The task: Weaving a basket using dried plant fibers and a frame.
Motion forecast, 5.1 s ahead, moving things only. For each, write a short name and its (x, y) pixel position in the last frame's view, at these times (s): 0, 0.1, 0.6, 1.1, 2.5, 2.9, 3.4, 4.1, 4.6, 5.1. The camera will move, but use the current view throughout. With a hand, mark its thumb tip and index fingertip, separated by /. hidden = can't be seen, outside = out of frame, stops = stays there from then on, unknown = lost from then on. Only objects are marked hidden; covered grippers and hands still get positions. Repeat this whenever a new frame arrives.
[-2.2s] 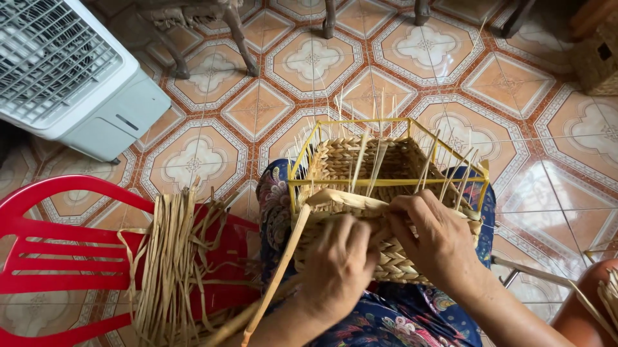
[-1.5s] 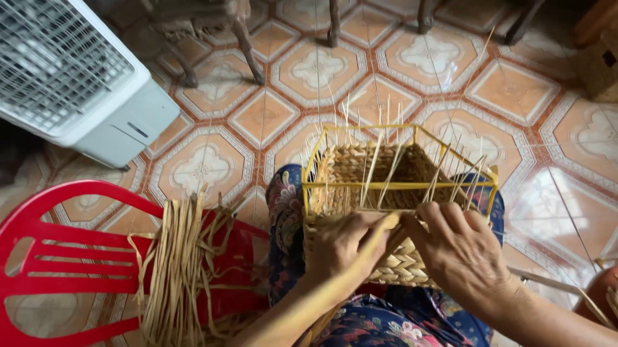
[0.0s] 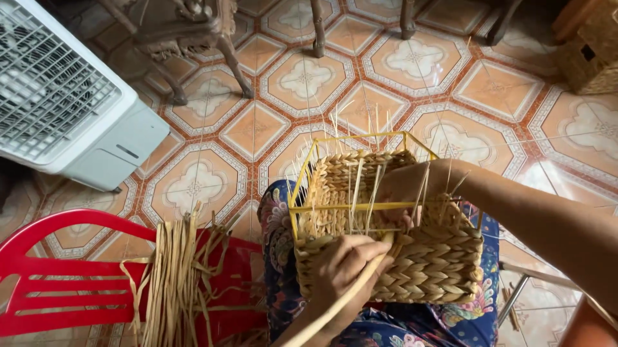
pale dried fiber strand: (340, 303) (340, 305) (344, 296) (374, 258) (313, 285) (327, 303) (294, 320) (249, 270) (166, 293) (247, 137)
tan dried fiber strand: (346, 289) (346, 289) (346, 289) (346, 289) (346, 289) (346, 289) (346, 289) (346, 289) (178, 281) (222, 277)
left hand: (394, 261)/(383, 248) (394, 257)/(386, 243) (390, 257)/(384, 244) (388, 252)/(383, 237) outside (351, 300)/(324, 254) (303, 320)/(322, 309) (364, 343)/(348, 295) (318, 262)/(319, 235) (360, 231)/(365, 223)
right hand: (388, 222)/(390, 227) (387, 222)/(388, 229) (392, 222)/(383, 226) (397, 228)/(384, 231) (379, 227)/(367, 225) (426, 139)/(416, 126) (401, 240)/(418, 203) (451, 234)/(450, 216) (367, 248)/(365, 229) (386, 233)/(384, 219)

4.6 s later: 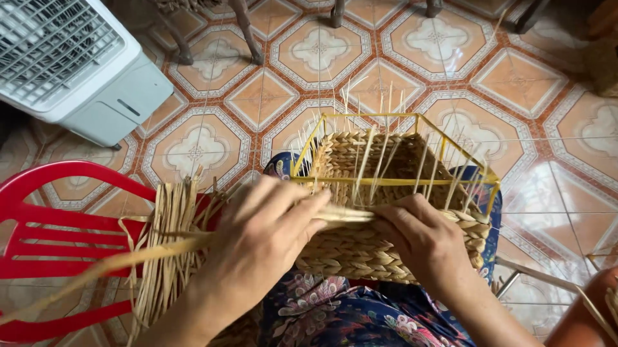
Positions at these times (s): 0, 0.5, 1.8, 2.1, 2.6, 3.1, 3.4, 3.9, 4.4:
pale dried fiber strand: (169, 250) (263, 97) (201, 217) (208, 167) (318, 86) (212, 210) (323, 221) (160, 248) (210, 254)
tan dried fiber strand: (188, 234) (230, 238) (122, 238) (138, 211) (159, 265) (190, 301) (203, 274) (171, 286) (118, 307)
left hand: (327, 234)/(330, 207) (371, 208)/(377, 200) (312, 224)/(313, 209) (346, 234)/(337, 220) (360, 209)/(370, 188) (348, 230)/(338, 219) (315, 227)/(303, 216) (326, 226)/(325, 213) (341, 247)/(332, 227)
right hand: (376, 226)/(376, 206) (396, 213)/(397, 198) (351, 230)/(350, 208) (365, 215)/(366, 202) (376, 213)/(372, 195) (356, 215)/(356, 205) (360, 215)/(363, 211) (349, 237)/(350, 211) (350, 216)/(353, 201)

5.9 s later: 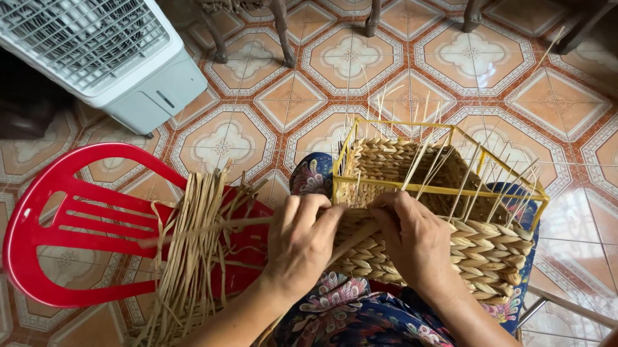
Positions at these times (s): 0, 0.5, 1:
pale dried fiber strand: (241, 223) (216, 207) (266, 186)
tan dried fiber strand: (340, 251) (229, 233) hidden
left hand: (341, 220)/(342, 204) (325, 222)/(336, 211) (344, 208)/(352, 197)
right hand: (377, 209)/(382, 202) (355, 232)/(357, 203) (365, 206)/(369, 197)

